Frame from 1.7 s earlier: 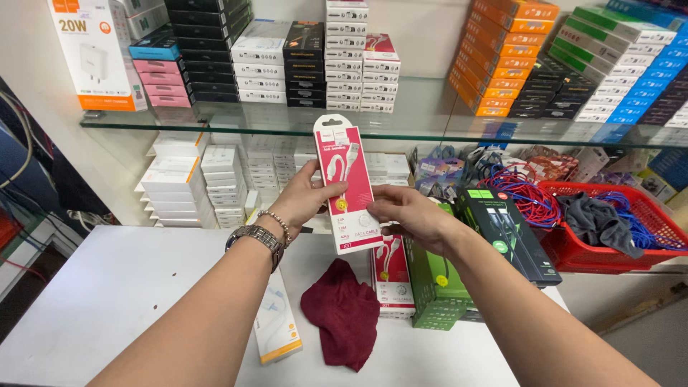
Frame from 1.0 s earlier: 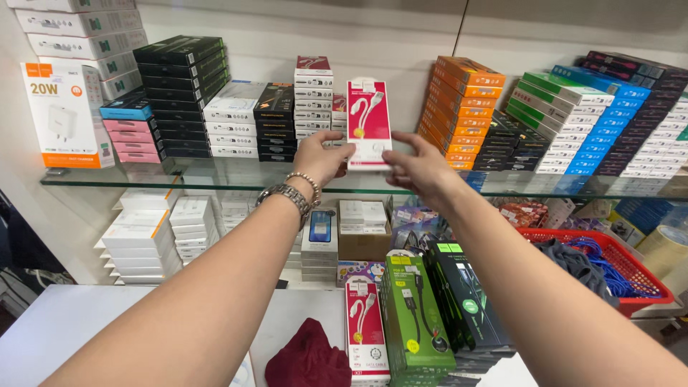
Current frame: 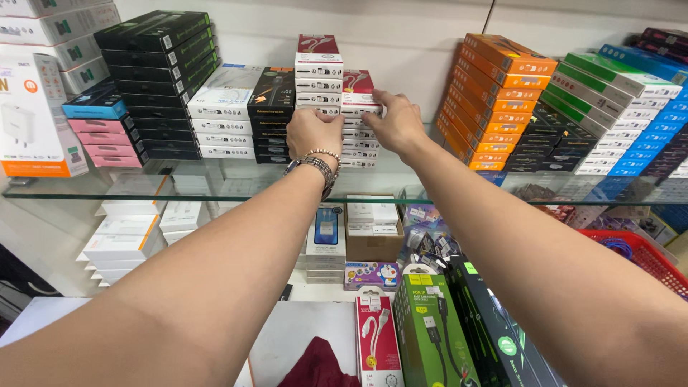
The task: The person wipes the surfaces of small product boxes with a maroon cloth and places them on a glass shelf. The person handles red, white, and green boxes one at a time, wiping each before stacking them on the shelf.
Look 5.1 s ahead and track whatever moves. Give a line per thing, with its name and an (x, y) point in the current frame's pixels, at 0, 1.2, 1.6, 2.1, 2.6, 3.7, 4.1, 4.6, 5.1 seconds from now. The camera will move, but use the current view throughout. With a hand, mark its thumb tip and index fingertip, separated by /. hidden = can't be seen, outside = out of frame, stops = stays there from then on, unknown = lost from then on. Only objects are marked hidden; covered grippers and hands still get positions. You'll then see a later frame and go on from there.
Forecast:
red and white cable box: (359, 89) hidden hidden hidden hidden (355, 116) stops
red and white cable box: (378, 340) (382, 320) (376, 309) (254, 305) (308, 335) (260, 310) (260, 322) (351, 227) (385, 133)
maroon cloth: (318, 367) (318, 367) (318, 367) (334, 336) (356, 260) (321, 337) outside outside outside
left hand: (343, 117)/(333, 124) (380, 314)/(368, 322) (367, 300)/(366, 300) (251, 304)/(246, 286) (299, 332)/(300, 313) (233, 285)/(236, 294) (242, 303)/(237, 292) (325, 296)/(324, 271) (368, 175)/(354, 163)
right hand: (366, 117)/(376, 90) (371, 350)/(376, 352) (373, 354)/(382, 337) (326, 356)/(342, 329) (332, 270)/(343, 255) (294, 363)/(294, 341) (305, 365)/(310, 340) (357, 304)/(356, 283) (403, 183)/(413, 160)

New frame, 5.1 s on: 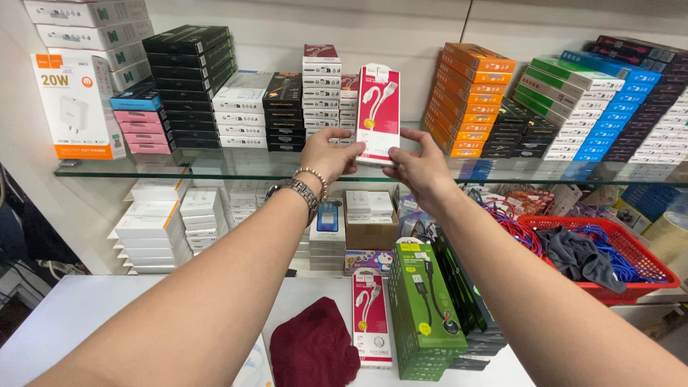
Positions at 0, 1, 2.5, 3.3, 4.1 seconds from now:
red and white cable box: (377, 115) (358, 66) hidden hidden (354, 89)
red and white cable box: (371, 319) (371, 319) (342, 265) (251, 274) (290, 292)
maroon cloth: (314, 346) (314, 346) (314, 346) (323, 275) (321, 233)
left hand: (363, 147)/(352, 139) (348, 99)/(344, 112) (334, 268)/(352, 284) (245, 259)/(249, 256) (289, 259)/(287, 239)
right hand: (391, 151)/(400, 135) (366, 97)/(372, 85) (351, 279)/(370, 269) (334, 268)/(336, 250) (326, 231)/(336, 218)

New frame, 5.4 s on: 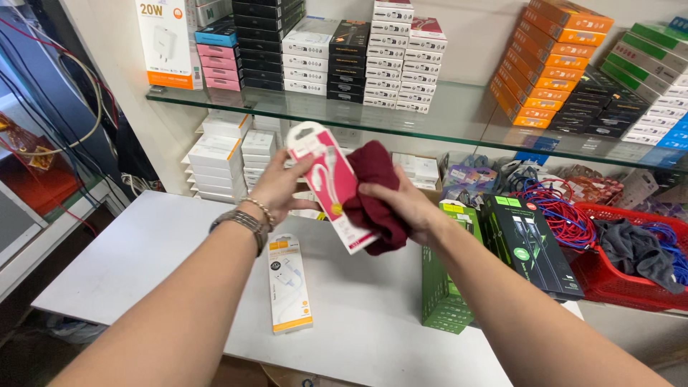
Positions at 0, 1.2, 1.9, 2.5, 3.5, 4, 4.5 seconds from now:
red and white cable box: (333, 188) (364, 170) (432, 25) (424, 15) hidden hidden hidden
white and orange cable box: (288, 284) (288, 284) (288, 284) (288, 284) (288, 284) (288, 262) (308, 218)
maroon cloth: (377, 198) (358, 282) (358, 282) (358, 282) (358, 282) (356, 298) (337, 272)
left hand: (313, 158)/(307, 150) (351, 182)/(343, 177) (415, 49)/(409, 43) (410, 33)/(406, 44) (339, 153)/(339, 163) (306, 279)/(255, 264) (321, 227)/(328, 236)
right hand: (364, 190)/(373, 171) (374, 206)/(372, 195) (446, 42)/(454, 36) (427, 39)/(436, 26) (367, 173)/(378, 165) (337, 313)/(340, 271) (329, 240)/(340, 224)

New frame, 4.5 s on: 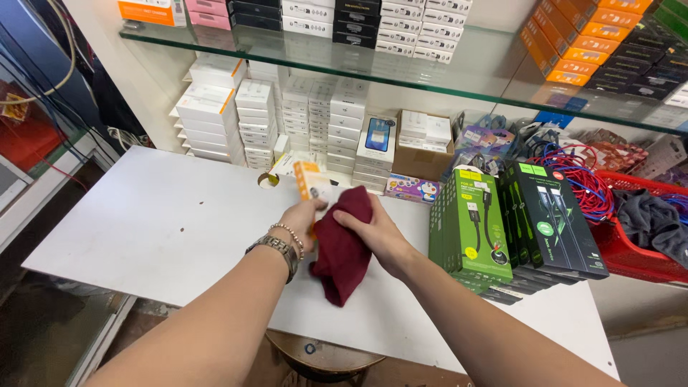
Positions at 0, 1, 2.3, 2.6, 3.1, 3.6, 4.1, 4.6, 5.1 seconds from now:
white and orange cable box: (315, 191) (350, 146) (394, 74) (396, 74) (333, 116) (336, 151) (353, 136) (336, 190) (339, 190)
maroon cloth: (344, 245) (374, 162) (396, 161) (324, 160) (363, 205) (357, 204) (376, 153) (403, 133) (387, 127)
left hand: (327, 196)/(333, 205) (318, 94)/(348, 111) (389, 103)/(377, 53) (397, 104)/(396, 50) (324, 107)/(301, 80) (331, 104)/(351, 119) (354, 152)/(356, 122) (353, 166)/(351, 137) (361, 157)/(359, 124)
right hand: (337, 214)/(348, 194) (370, 76)/(362, 83) (399, 107)/(390, 104) (382, 153)/(354, 150) (359, 161)/(378, 146) (359, 152)/(384, 132) (382, 104)/(387, 97) (418, 92)/(410, 86) (383, 104)/(400, 88)

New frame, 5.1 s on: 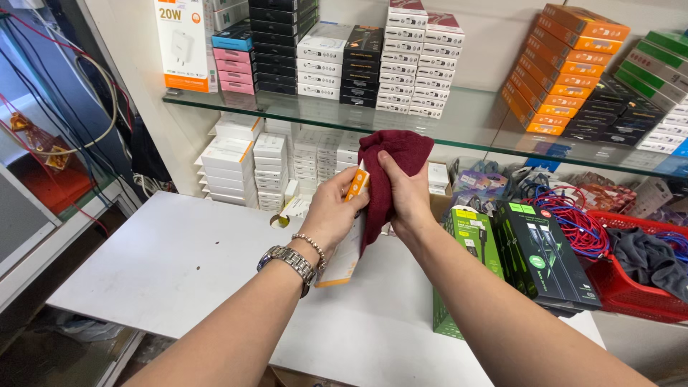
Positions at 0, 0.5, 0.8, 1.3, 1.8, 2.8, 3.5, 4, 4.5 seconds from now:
white and orange cable box: (345, 231) (342, 201) (311, 194) (328, 202) (433, 91) (452, 17) (448, 17) (453, 26) (453, 26)
maroon cloth: (389, 174) (383, 199) (362, 230) (359, 299) stops
left hand: (366, 197)/(364, 170) (315, 167)/(319, 153) (285, 169)/(282, 157) (303, 171)/(295, 160) (404, 144)/(405, 133) (402, 10)/(392, 30) (404, 16)/(392, 29) (425, 61)/(432, 71) (453, 184)/(449, 187)
right hand: (383, 154)/(397, 141) (387, 158)/(387, 152) (349, 211)/(370, 185) (384, 209)/(373, 217) (431, 149)/(432, 139) (461, 23)/(452, 38) (462, 23)/(452, 43) (494, 75)/(492, 84) (484, 173)/(469, 183)

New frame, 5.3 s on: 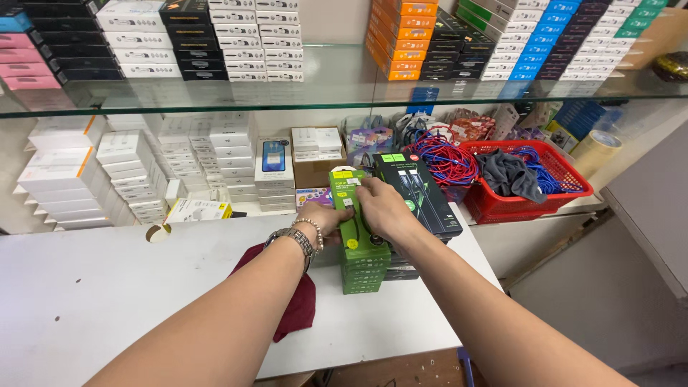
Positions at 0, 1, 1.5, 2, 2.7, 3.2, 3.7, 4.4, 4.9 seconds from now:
green cable box: (356, 215) (226, 238) (259, 179) (246, 176) (214, 164) (238, 167) (248, 201) (199, 205) (256, 237)
maroon cloth: (288, 296) (244, 207) (262, 171) (270, 136) (241, 173) (255, 204) (251, 200) (242, 227) (242, 212)
left hand: (352, 212)/(347, 220) (200, 190)/(240, 199) (220, 141)/(270, 150) (247, 189)/(249, 166) (189, 121)/(200, 134) (207, 130)/(190, 149) (187, 147)/(214, 155) (138, 208)/(168, 216) (170, 161)/(231, 164)
right hand: (359, 187)/(362, 181) (231, 190)/(243, 169) (242, 167)/(259, 143) (254, 112)/(265, 93) (206, 143)/(209, 142) (237, 148)/(209, 162) (214, 161)/(234, 147) (214, 193)/(233, 166) (200, 187)/(215, 160)

